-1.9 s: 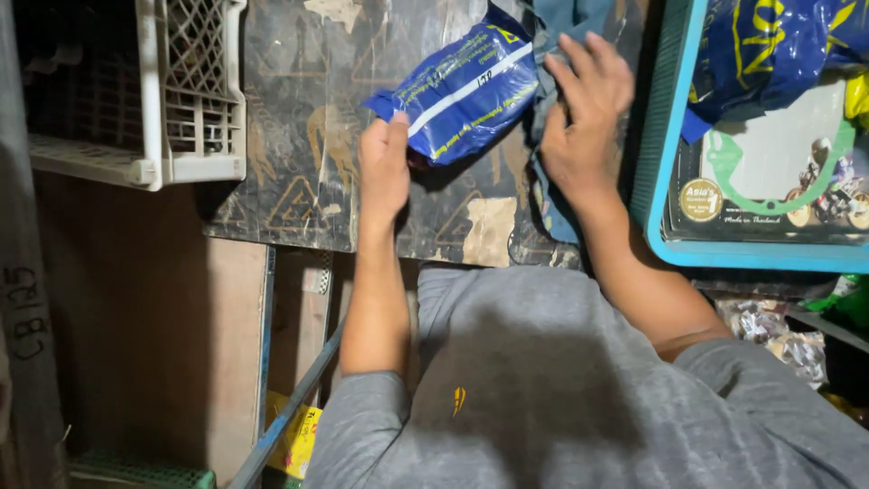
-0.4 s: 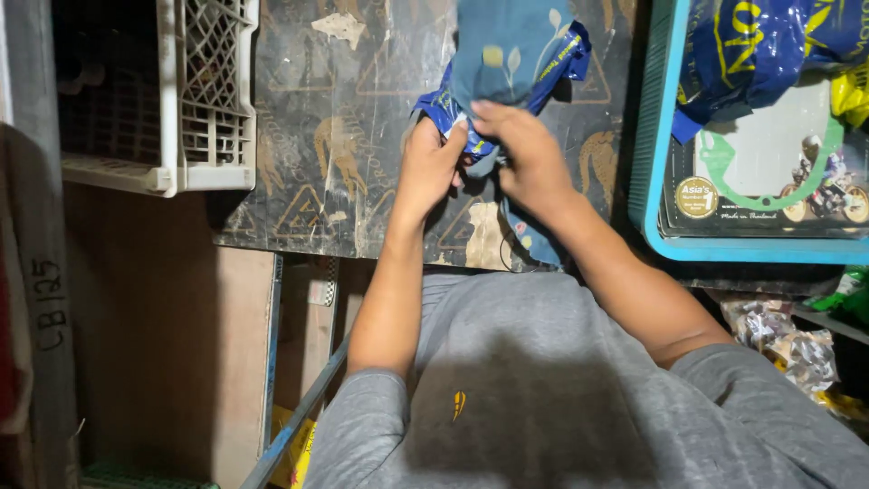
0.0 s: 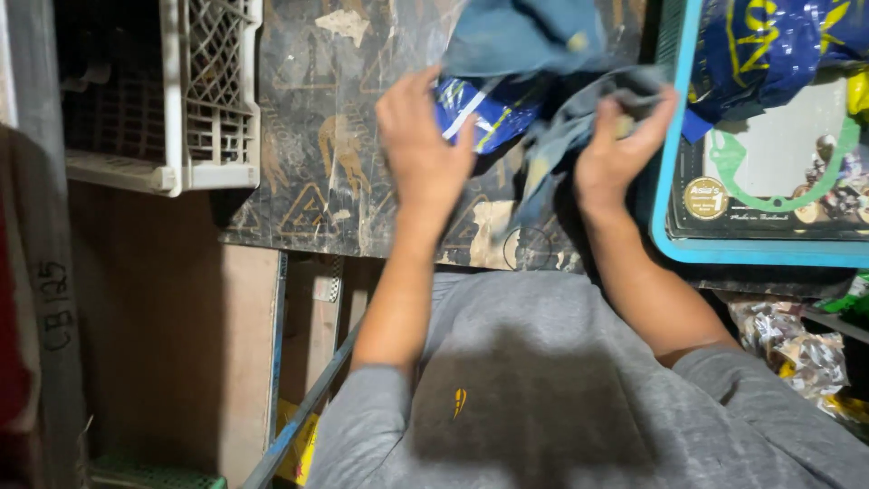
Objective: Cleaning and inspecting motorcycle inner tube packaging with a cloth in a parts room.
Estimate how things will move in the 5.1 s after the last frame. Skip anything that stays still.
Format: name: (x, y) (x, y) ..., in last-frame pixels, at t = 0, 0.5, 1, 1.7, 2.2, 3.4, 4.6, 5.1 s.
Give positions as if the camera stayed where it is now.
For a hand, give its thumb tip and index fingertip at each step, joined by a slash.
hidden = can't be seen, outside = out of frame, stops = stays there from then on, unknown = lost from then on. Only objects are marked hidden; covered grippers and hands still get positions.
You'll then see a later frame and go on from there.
blue and yellow inner tube package: (489, 106) (511, 96) (502, 92) (530, 157) (554, 150) (510, 164) (484, 153) (474, 120)
blue-gray cloth: (550, 75) (557, 65) (574, 74) (556, 86) (612, 77) (626, 91) (619, 103) (594, 143)
left hand: (473, 117)/(435, 66) (534, 116)/(477, 35) (500, 115)/(431, 22) (509, 142)/(520, 142) (528, 186)/(530, 90) (537, 209)/(539, 136) (454, 173)/(477, 119) (428, 128)/(462, 111)
right hand: (606, 105)/(645, 75) (561, 140)/(541, 105) (630, 105)/(641, 81) (597, 99)/(601, 41) (618, 84)/(609, 44) (509, 211)/(492, 131) (531, 184)/(516, 135) (487, 227)/(467, 196)

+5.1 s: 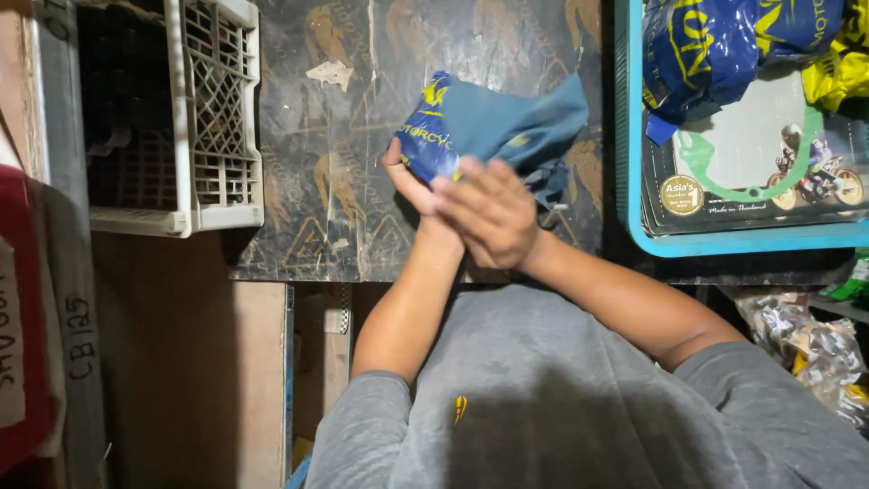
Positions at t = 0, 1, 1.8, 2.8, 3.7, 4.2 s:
blue and yellow inner tube package: (437, 133) (438, 147) (358, 118) (278, 76) stops
blue-gray cloth: (516, 129) (470, 146) (341, 126) stops
blue and yellow inner tube package: (699, 60) (699, 60) (699, 60) (699, 60) (681, 55) (683, 69)
left hand: (395, 145)/(424, 126) (374, 127)/(407, 116) (378, 184)/(321, 153) (428, 130)/(402, 80) (650, 143)/(671, 88) (665, 170)/(677, 126)
right hand: (454, 228)/(431, 200) (477, 150)/(469, 154) (390, 171)/(391, 160) (381, 167)/(370, 116) (663, 138)/(771, 64) (672, 130)/(706, 131)

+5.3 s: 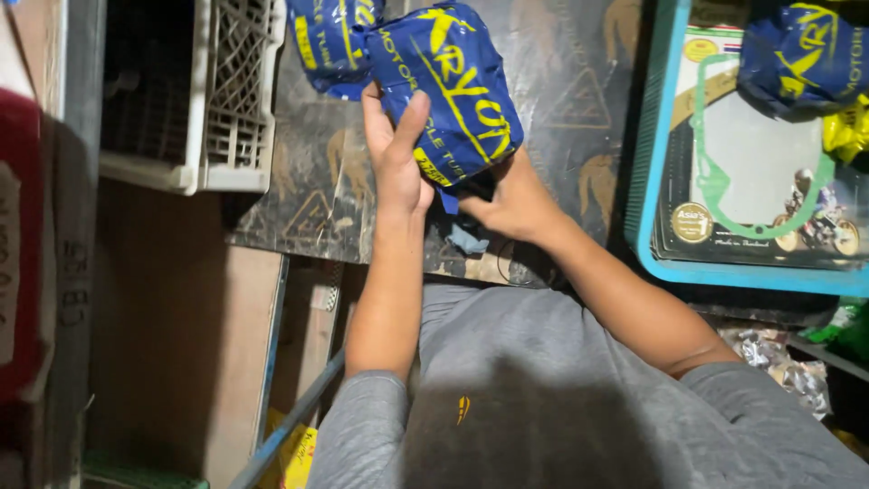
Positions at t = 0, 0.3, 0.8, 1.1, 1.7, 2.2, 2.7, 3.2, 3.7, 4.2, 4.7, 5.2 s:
blue-gray cloth: (468, 234) (468, 214) (567, 60) (566, 90) (574, 96) (595, 75) (547, 70) (538, 54) (601, 93) (604, 78) (597, 87) (640, 60)
blue and yellow inner tube package: (445, 95) (441, 104) (502, 109) (511, 104) (517, 127) (515, 119) (506, 111) (504, 114) (556, 116) (557, 136) (558, 139) (543, 129)
left hand: (420, 106)/(395, 73) (426, 115)/(391, 71) (496, 139)/(477, 69) (503, 137)/(500, 73) (500, 122)/(513, 105) (481, 90)/(491, 86) (479, 91)/(489, 110) (475, 100)/(481, 85) (539, 117)/(554, 75) (533, 150)/(563, 116) (530, 151)/(563, 99) (547, 149)/(570, 70)
right hand: (465, 199)/(477, 131) (495, 186)/(477, 148) (557, 128)/(560, 67) (542, 126)/(558, 87) (575, 107)/(582, 95) (579, 157)/(616, 93) (527, 120)/(532, 80) (537, 112)/(538, 77) (620, 103)/(639, 77) (588, 110)/(594, 80) (591, 116)/(602, 87) (578, 137)/(575, 100)

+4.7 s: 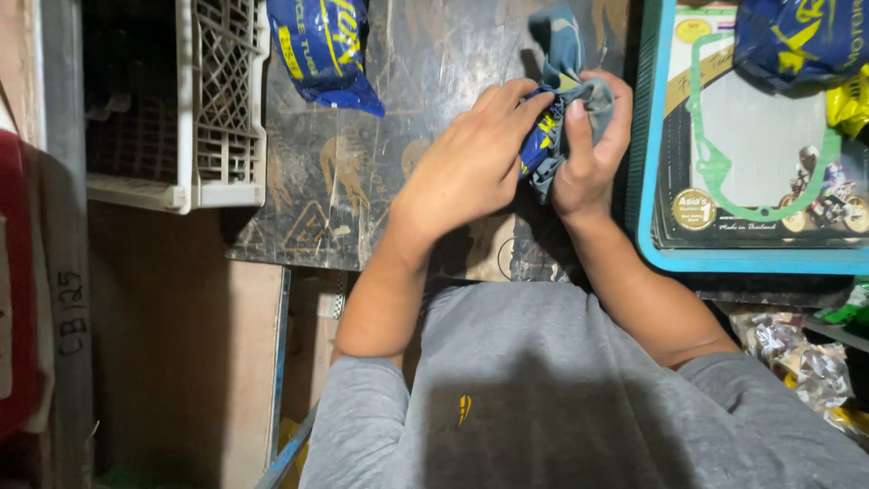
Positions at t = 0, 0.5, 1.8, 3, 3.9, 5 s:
blue-gray cloth: (570, 84) (600, 59) (591, 87) (544, 174) (532, 89) (569, 83)
blue and yellow inner tube package: (540, 136) (526, 126) (547, 128) (515, 93) (494, 113) (509, 125)
left hand: (513, 149)/(542, 94) (532, 145)/(549, 62) (528, 154)/(556, 88) (528, 107)/(514, 103) (472, 89)/(463, 92) (504, 107)/(505, 73)
right hand: (574, 109)/(585, 76) (559, 133)/(554, 95) (593, 92)/(606, 51) (506, 175)/(512, 165) (525, 136)/(516, 92) (580, 91)/(579, 66)

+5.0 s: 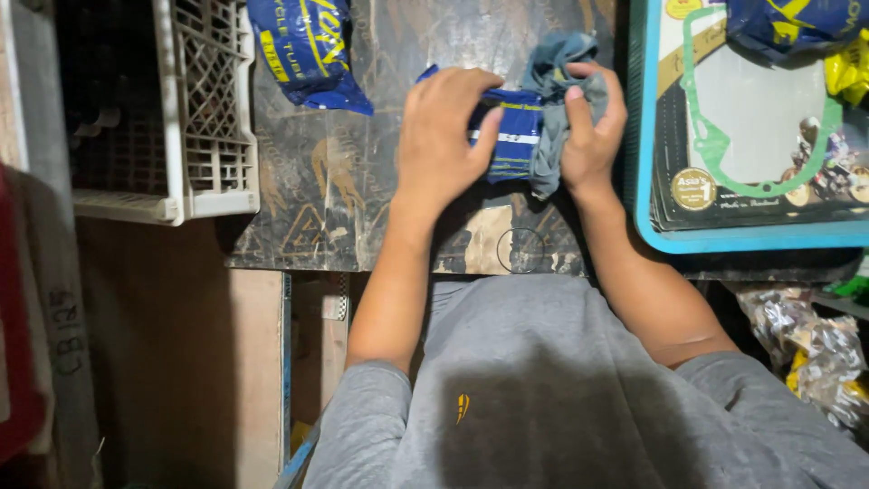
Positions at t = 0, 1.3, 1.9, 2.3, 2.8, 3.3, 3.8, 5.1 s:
blue-gray cloth: (559, 88) (541, 59) (594, 68) (554, 79) (570, 89) (579, 93) (591, 101) (540, 88)
blue and yellow inner tube package: (502, 133) (507, 129) (517, 124) (495, 134) (489, 145) (500, 153) (513, 182) (502, 157)
left hand: (496, 116)/(495, 83) (524, 189)/(479, 99) (511, 186)/(477, 102) (496, 186)/(448, 85) (544, 177)/(512, 93) (552, 208)/(519, 117) (535, 123)/(528, 101) (458, 106)/(459, 116)
right hand: (571, 96)/(568, 71) (542, 124)/(529, 85) (591, 96)/(632, 49) (558, 120)/(577, 70) (572, 115)/(581, 92) (587, 115)/(598, 92) (598, 122)/(607, 88) (528, 130)/(526, 113)

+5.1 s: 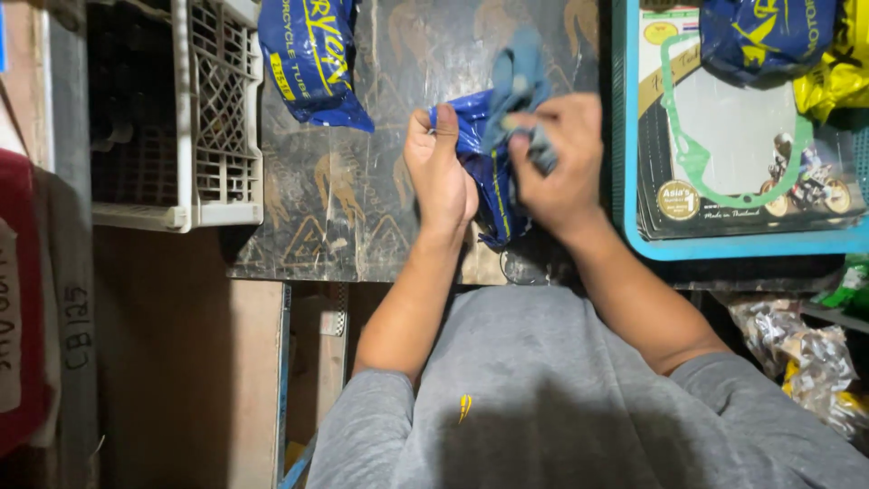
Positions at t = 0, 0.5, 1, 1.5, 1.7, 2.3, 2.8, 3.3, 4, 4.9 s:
blue-gray cloth: (520, 95) (542, 113) (548, 112) (550, 117) (536, 106) (575, 126) (589, 139) (556, 102) (547, 124) (502, 93)
blue and yellow inner tube package: (486, 163) (495, 181) (512, 208) (515, 202) (526, 203) (523, 151) (505, 130) (502, 150) (501, 122) (424, 172)
left hand: (441, 114)/(443, 123) (450, 120)/(445, 123) (508, 123)/(496, 129) (523, 112)/(520, 121) (534, 118)/(535, 120) (524, 122)/(544, 111) (473, 111)/(480, 120) (483, 118)/(494, 132) (460, 136)/(470, 154) (325, 154)/(361, 187)
right hand: (509, 135)/(508, 119) (530, 126)/(562, 78) (547, 139)/(562, 103) (532, 156)/(532, 142) (540, 143)/(540, 130) (582, 142)/(578, 124) (595, 154)/(592, 116) (516, 158)/(508, 154) (494, 191)/(485, 170) (490, 147)/(493, 94)

